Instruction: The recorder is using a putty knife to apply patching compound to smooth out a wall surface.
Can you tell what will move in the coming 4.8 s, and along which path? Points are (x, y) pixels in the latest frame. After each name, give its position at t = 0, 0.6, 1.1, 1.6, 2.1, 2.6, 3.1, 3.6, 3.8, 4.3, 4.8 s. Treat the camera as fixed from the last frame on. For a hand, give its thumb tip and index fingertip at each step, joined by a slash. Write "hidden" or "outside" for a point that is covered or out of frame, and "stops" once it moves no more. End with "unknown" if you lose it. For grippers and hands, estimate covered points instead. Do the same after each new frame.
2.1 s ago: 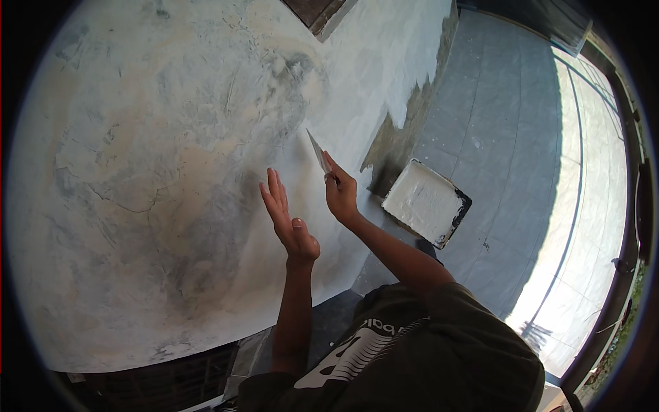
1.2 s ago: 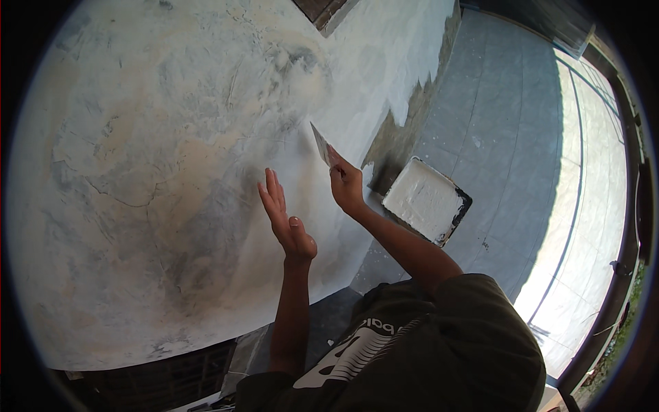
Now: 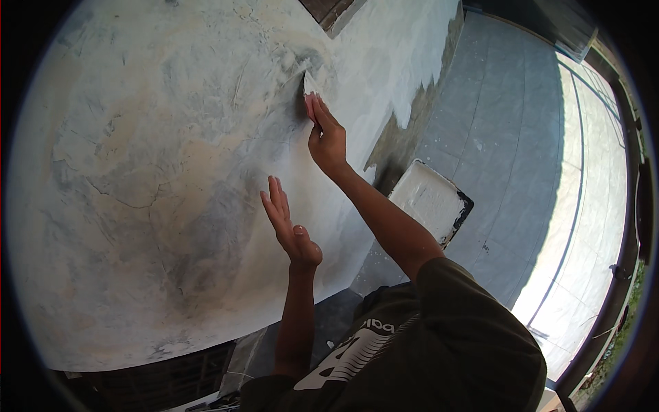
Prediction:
putty knife with red handle: (311, 95) (333, 117) (303, 184) (278, 160) (332, 145) (289, 165) (296, 122) (324, 159) (300, 122) (296, 205) (258, 209)
right hand: (320, 122)/(315, 96) (341, 146)/(336, 123) (322, 195)/(309, 179) (299, 181)/(286, 159) (337, 164)/(335, 146) (301, 187)/(291, 164) (305, 155)/(300, 128) (333, 179)/(328, 161) (309, 153)/(309, 127) (314, 216)/(309, 192) (283, 233)/(270, 213)

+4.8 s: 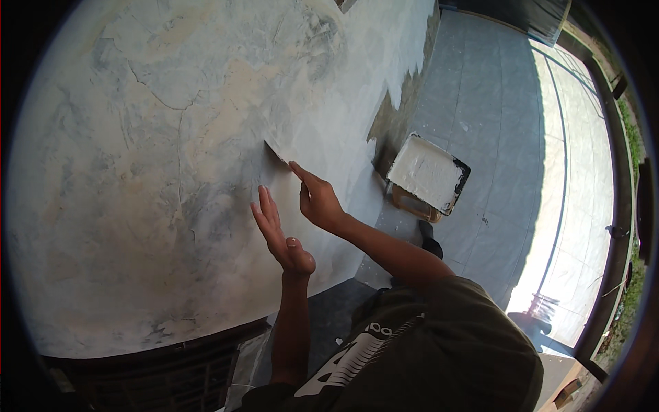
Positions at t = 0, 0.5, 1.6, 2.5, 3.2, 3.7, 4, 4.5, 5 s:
putty knife with red handle: (281, 156) (346, 65) (348, 117) (341, 91) (317, 151) (292, 170) (344, 145) (310, 89) (343, 124)
right hand: (305, 182)/(294, 157) (353, 85)/(351, 67) (350, 137)/(350, 117) (347, 114)/(345, 96) (330, 172)/(327, 153) (311, 181)/(304, 161) (348, 158)/(348, 146) (312, 116)/(313, 95) (341, 146)/(344, 126)

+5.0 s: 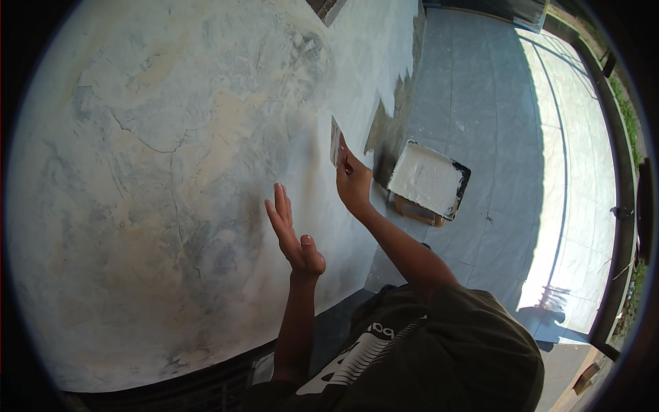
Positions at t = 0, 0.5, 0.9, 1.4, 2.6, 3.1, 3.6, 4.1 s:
putty knife with red handle: (337, 143) (298, 201) (320, 141) (286, 110) (318, 103) (286, 166) (268, 102) (324, 146)
right hand: (338, 166)/(338, 146) (314, 213)/(310, 193) (334, 144)/(329, 137) (294, 138)/(289, 110) (325, 128)/(321, 105) (302, 187)/(287, 167) (274, 134)/(277, 102) (331, 163)/(328, 144)

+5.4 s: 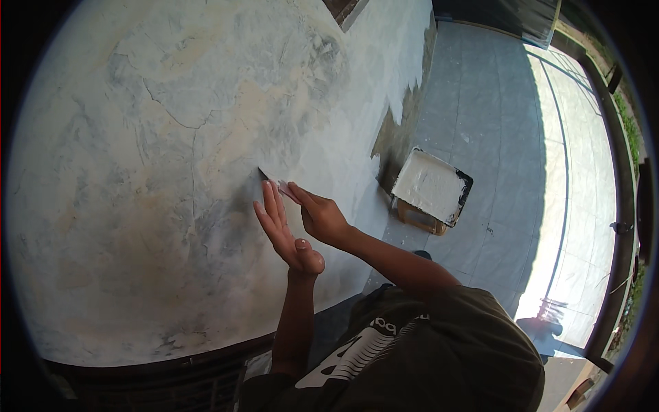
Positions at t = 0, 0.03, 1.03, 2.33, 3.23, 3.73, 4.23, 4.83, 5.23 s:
putty knife with red handle: (281, 186) (292, 197) (330, 164) (320, 169) (339, 160) (298, 192) (321, 109) (349, 147) (285, 164)
left hand: (300, 238)/(251, 199) (301, 236)/(251, 197) (311, 224)/(269, 185) (294, 230)/(249, 190) (310, 199)/(279, 163) (294, 205)/(269, 162) (288, 181)/(268, 143) (301, 184)/(277, 149) (287, 187)/(261, 147)
right hand: (304, 207)/(292, 183) (310, 205)/(300, 182) (341, 183)/(335, 166) (330, 187)/(325, 170) (343, 174)/(341, 162) (312, 199)/(305, 177) (324, 127)/(323, 111) (349, 162)/(345, 149) (293, 193)/(293, 167)

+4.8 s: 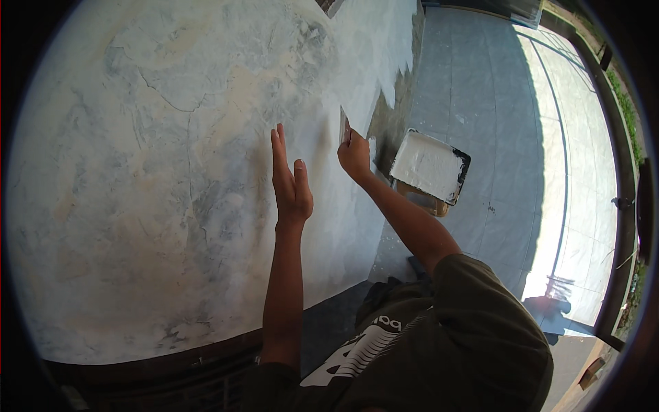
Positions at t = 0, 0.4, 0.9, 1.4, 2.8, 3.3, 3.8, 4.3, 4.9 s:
putty knife with red handle: (345, 128) (282, 147) (310, 97) (288, 122) (288, 85) (337, 121) (314, 170) (296, 84) (334, 124)
left hand: (298, 159)/(273, 129) (284, 161)/(257, 127) (280, 169)/(252, 136) (283, 172)/(256, 139) (278, 192)/(248, 157) (294, 187)/(265, 152) (288, 183)/(258, 145) (282, 190)/(254, 156) unknown
right hand: (346, 142)/(341, 131) (292, 175)/(290, 149) (316, 113)/(312, 99) (303, 148)/(295, 127) (302, 101)/(295, 83) (339, 136)/(336, 128) (327, 186)/(321, 171) (306, 102)/(302, 87) (338, 139)/(336, 128)

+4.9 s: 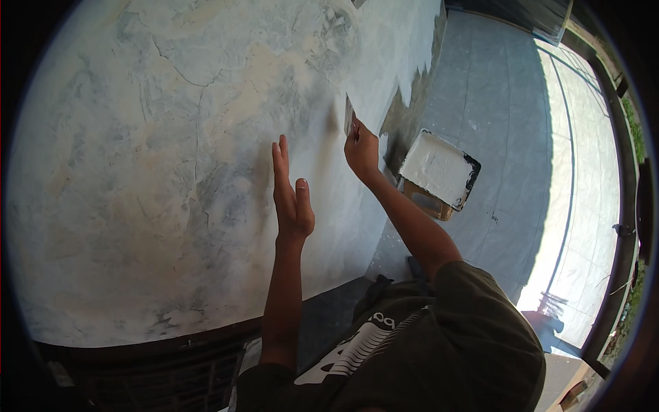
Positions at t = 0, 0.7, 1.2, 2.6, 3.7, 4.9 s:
putty knife with red handle: (350, 116) (339, 132) (323, 77) (382, 199) (478, 157) (444, 162)
right hand: (352, 131)/(351, 121) (346, 147)/(343, 140) (325, 109)/(326, 89) (388, 204)/(384, 198) (485, 161)/(482, 154) (448, 162)/(447, 148)

